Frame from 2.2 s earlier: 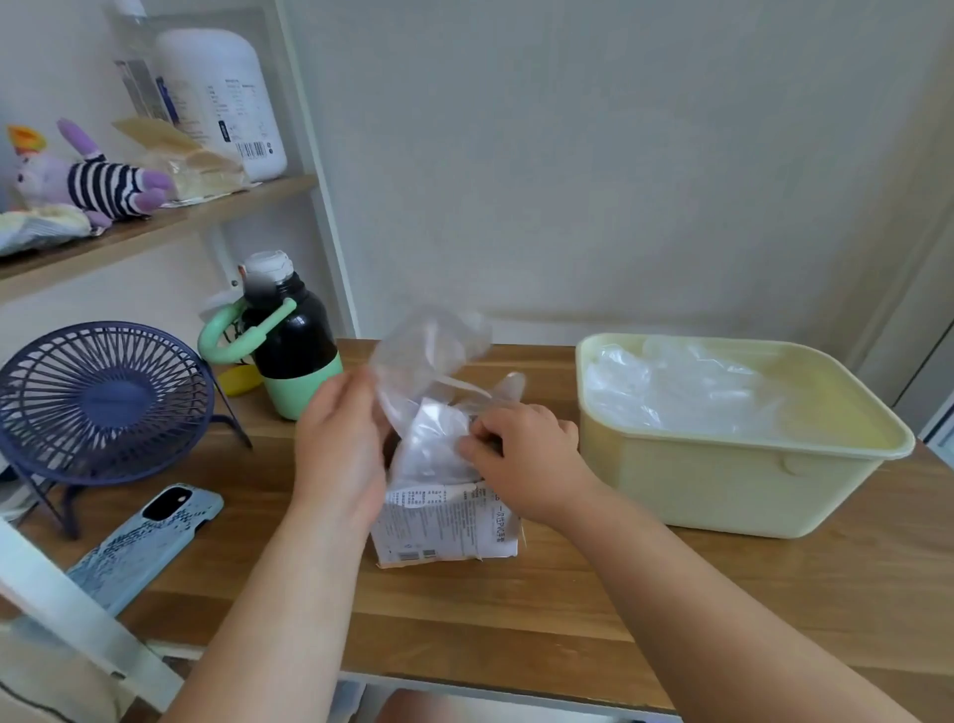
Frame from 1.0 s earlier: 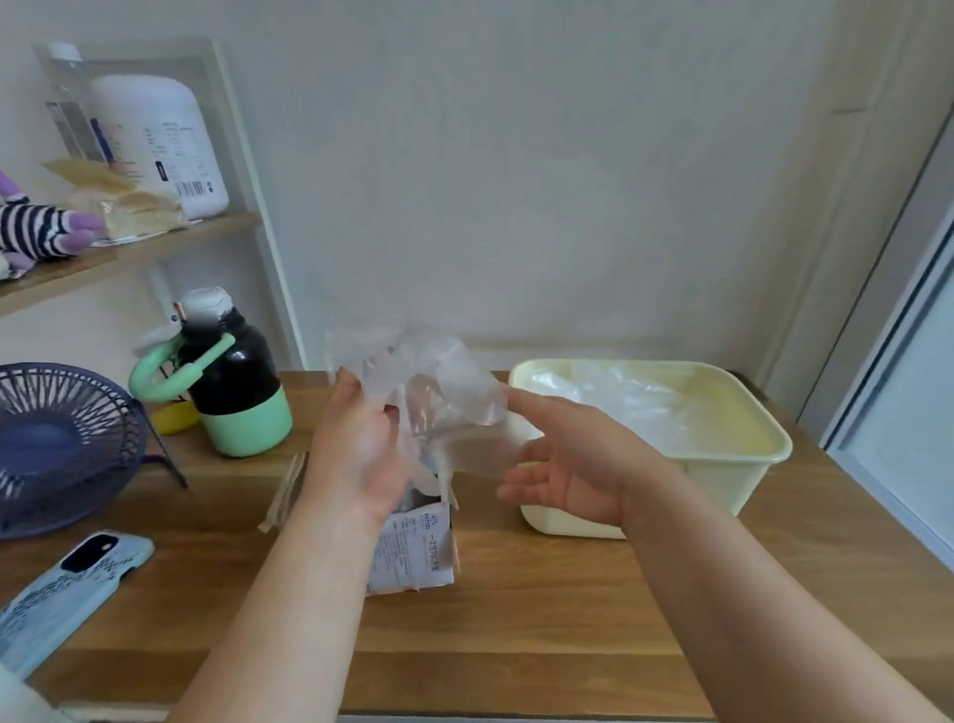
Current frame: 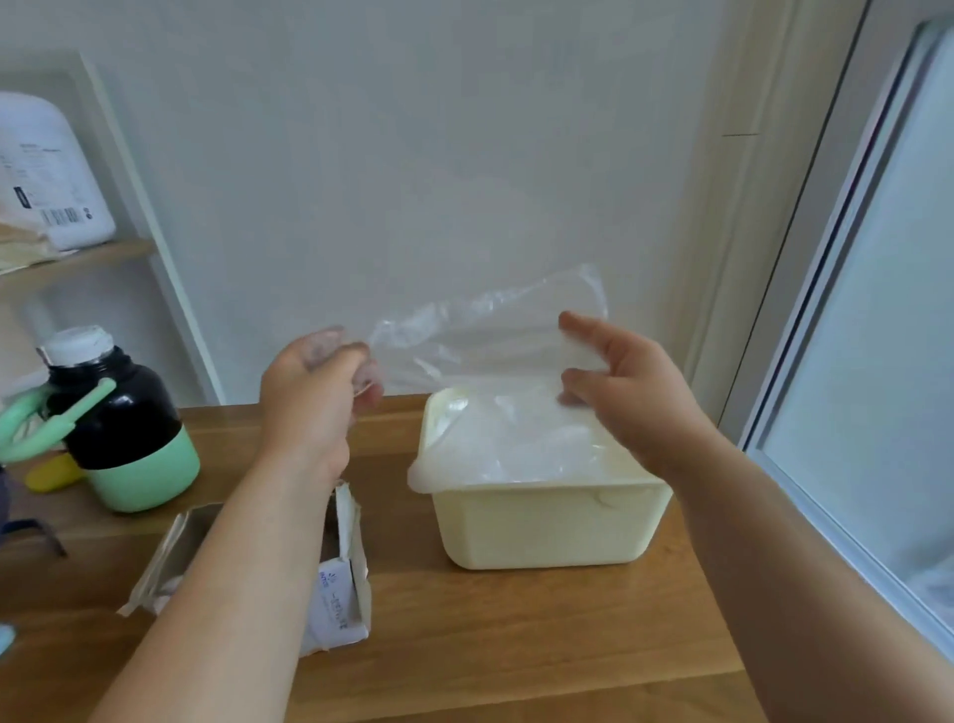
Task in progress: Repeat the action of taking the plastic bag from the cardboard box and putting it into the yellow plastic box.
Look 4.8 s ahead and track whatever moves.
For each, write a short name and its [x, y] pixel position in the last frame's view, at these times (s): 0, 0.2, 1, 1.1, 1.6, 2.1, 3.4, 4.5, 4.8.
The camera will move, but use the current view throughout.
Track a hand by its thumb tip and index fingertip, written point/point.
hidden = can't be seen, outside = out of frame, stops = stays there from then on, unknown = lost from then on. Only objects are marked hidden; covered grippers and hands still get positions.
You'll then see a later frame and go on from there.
clear thin plastic bag: [489, 365] [512, 358] [548, 426] [546, 427] [538, 449] [535, 440] hidden hidden hidden
clear thin plastic bag: hidden hidden hidden hidden hidden hidden [300, 550] [247, 497] [264, 505]
left hand: [359, 352]/[353, 338] [372, 308]/[317, 267] [544, 434]/[513, 382] [538, 433]/[530, 368] [541, 477]/[519, 459] [495, 473]/[477, 446] [284, 526]/[297, 544] [208, 474]/[235, 461] [223, 478]/[252, 470]
right hand: [564, 376]/[554, 305] [595, 382]/[585, 313] [613, 432]/[595, 392] [578, 425]/[560, 377] [569, 495]/[560, 445] [584, 435]/[572, 390] [341, 513]/[326, 487] [221, 516]/[251, 481] [263, 507]/[269, 529]

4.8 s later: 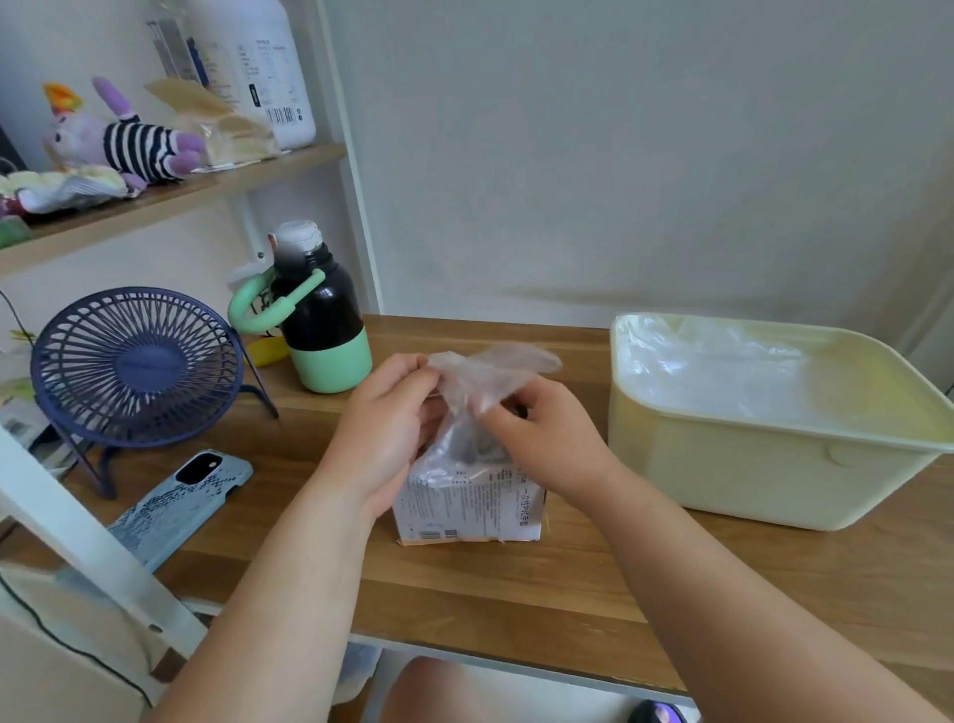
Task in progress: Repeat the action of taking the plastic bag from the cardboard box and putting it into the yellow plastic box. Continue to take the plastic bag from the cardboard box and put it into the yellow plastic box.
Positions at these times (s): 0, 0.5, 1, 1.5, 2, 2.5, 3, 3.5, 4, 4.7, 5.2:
clear thin plastic bag: [470, 400] [464, 402] [405, 356] [549, 399] [621, 343] [690, 314] [755, 358] [726, 372] [746, 380] [732, 402] hidden
left hand: [436, 368]/[460, 365] [432, 366]/[452, 361] [343, 326]/[369, 302] [472, 360]/[484, 337] [598, 293]/[612, 282] [543, 273]/[512, 269] [753, 384]/[722, 388] [732, 419]/[721, 360] [751, 381]/[706, 344] [697, 417]/[697, 385] [614, 341]/[629, 342]
right hand: [470, 401]/[472, 423] [469, 406]/[470, 410] [454, 381]/[489, 315] [597, 301]/[613, 348] [718, 264]/[762, 245] [834, 297]/[850, 266] [865, 366]/[906, 314] [767, 414]/[735, 349] [775, 350]/[787, 358] [775, 443]/[768, 402] [701, 328]/[690, 323]

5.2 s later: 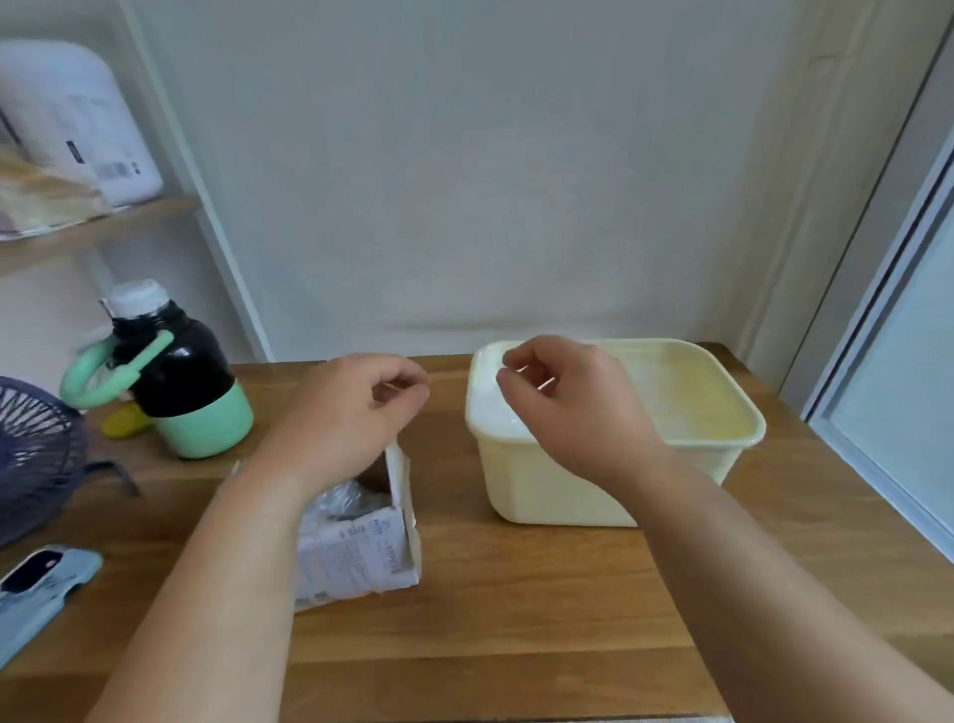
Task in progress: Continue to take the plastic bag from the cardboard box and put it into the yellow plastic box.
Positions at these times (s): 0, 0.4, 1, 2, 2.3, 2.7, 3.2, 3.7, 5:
clear thin plastic bag: hidden [336, 505] [298, 487] [291, 457] [242, 438] [173, 466] [243, 462] [430, 421] [554, 376]
left hand: [437, 385]/[448, 385] [326, 498]/[341, 488] [272, 442]/[279, 449] [257, 424]/[272, 462] [164, 413]/[196, 425] [40, 409]/[49, 403] [190, 399]/[203, 401] [365, 386]/[362, 405] [610, 397]/[572, 286]
right hand: [505, 365]/[497, 362] [373, 477]/[361, 438] [306, 481]/[330, 447] [301, 446]/[303, 441] [327, 472]/[317, 502] [288, 454]/[320, 502] [235, 463]/[254, 397] [512, 309]/[498, 336] [622, 332]/[609, 330]

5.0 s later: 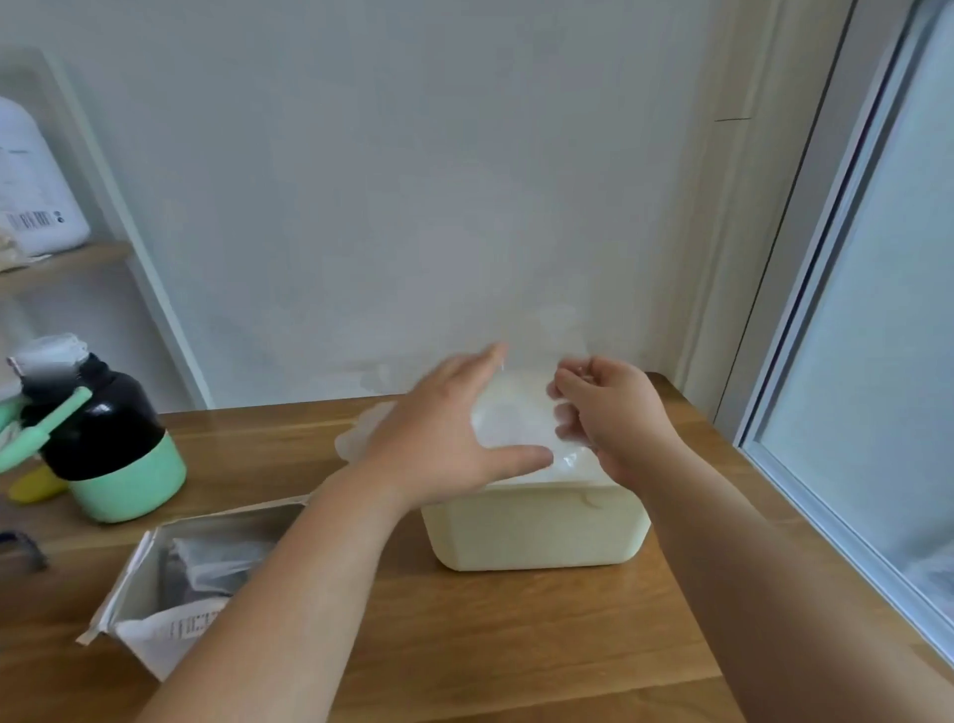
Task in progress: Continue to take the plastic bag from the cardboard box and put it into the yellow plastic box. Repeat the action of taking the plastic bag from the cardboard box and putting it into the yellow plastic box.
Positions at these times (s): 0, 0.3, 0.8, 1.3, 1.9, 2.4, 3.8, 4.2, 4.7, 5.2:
clear thin plastic bag: [499, 417] [538, 432] [529, 444] [534, 453] hidden hidden hidden hidden hidden hidden
clear thin plastic bag: hidden hidden hidden hidden hidden hidden [201, 485] [260, 514] [324, 450] [366, 429]
left hand: [547, 441]/[511, 331] [522, 420]/[515, 433] [524, 450]/[518, 415] [517, 499]/[521, 464] [389, 433]/[404, 424] [275, 567]/[273, 571] [150, 460]/[191, 446] [204, 489]/[269, 429] [305, 419]/[288, 366] [303, 406]/[295, 366]
right hand: [562, 373]/[549, 371] [585, 373]/[576, 377] [569, 403]/[565, 351] [562, 489]/[556, 456] [487, 388]/[473, 373] [312, 521]/[298, 483] [265, 476]/[277, 455] [321, 486]/[302, 422] [387, 412]/[428, 387] [437, 418]/[461, 360]

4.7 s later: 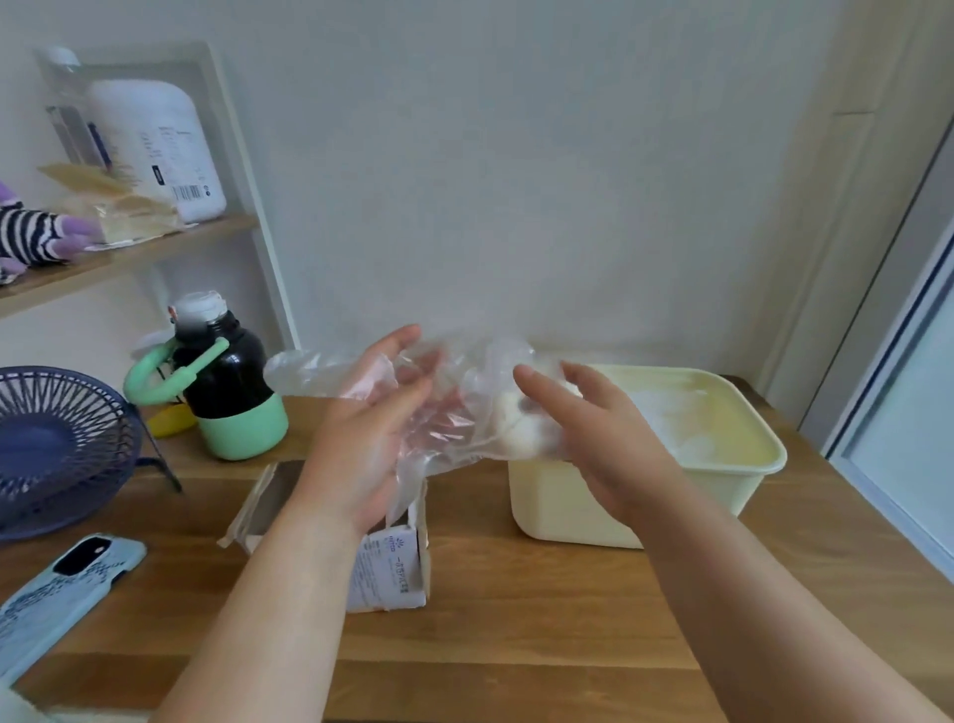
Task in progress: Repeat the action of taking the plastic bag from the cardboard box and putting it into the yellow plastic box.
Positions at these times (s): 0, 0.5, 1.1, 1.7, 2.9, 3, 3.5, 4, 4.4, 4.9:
clear thin plastic bag: [447, 402] [481, 389] [619, 413] [622, 421] hidden hidden hidden hidden hidden hidden
clear thin plastic bag: hidden hidden hidden hidden hidden hidden hidden [384, 504] [349, 478] [341, 450]
left hand: [439, 371]/[421, 325] [425, 364]/[420, 327] [623, 381]/[642, 360] [611, 377]/[592, 396] [454, 403]/[469, 394] [411, 425]/[426, 412] [362, 544]/[355, 556] [392, 520]/[389, 522] [341, 427]/[357, 429] [296, 412]/[300, 397]
right hand: [510, 372]/[535, 358] [552, 383]/[571, 334] [636, 425]/[639, 371] [659, 392]/[646, 365] [520, 393]/[510, 378] [469, 417]/[460, 402] [399, 494]/[380, 464] [396, 486]/[380, 460] [378, 479]/[384, 452] [425, 384]/[412, 386]

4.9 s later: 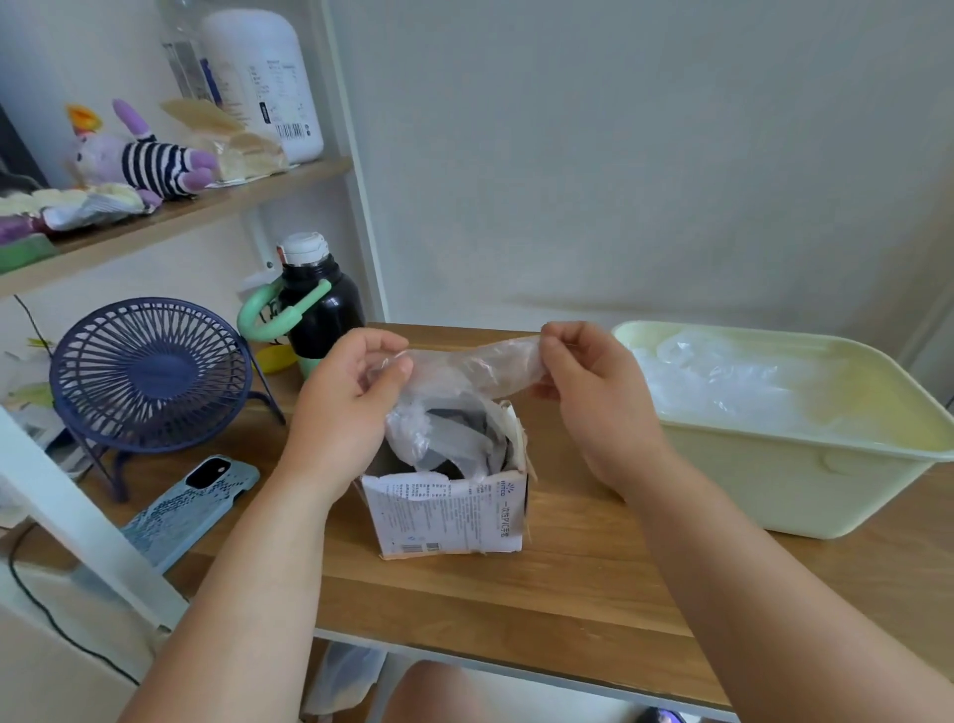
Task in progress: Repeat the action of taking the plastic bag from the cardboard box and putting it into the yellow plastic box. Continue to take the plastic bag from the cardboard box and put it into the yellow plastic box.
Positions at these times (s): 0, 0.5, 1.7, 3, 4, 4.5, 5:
clear thin plastic bag: [455, 395] [434, 374] [430, 334] [690, 277] [733, 402] [739, 395] hidden
left hand: [410, 353]/[417, 338] [346, 355]/[363, 340] [370, 331]/[354, 312] [646, 308]/[585, 250] [716, 441]/[703, 380] [731, 374]/[705, 357] [497, 399]/[494, 374]
right hand: [542, 333]/[529, 334] [496, 349]/[479, 362] [446, 385]/[462, 322] [795, 315]/[815, 262] [767, 451]/[750, 385] [788, 379]/[792, 377] [577, 376]/[566, 373]

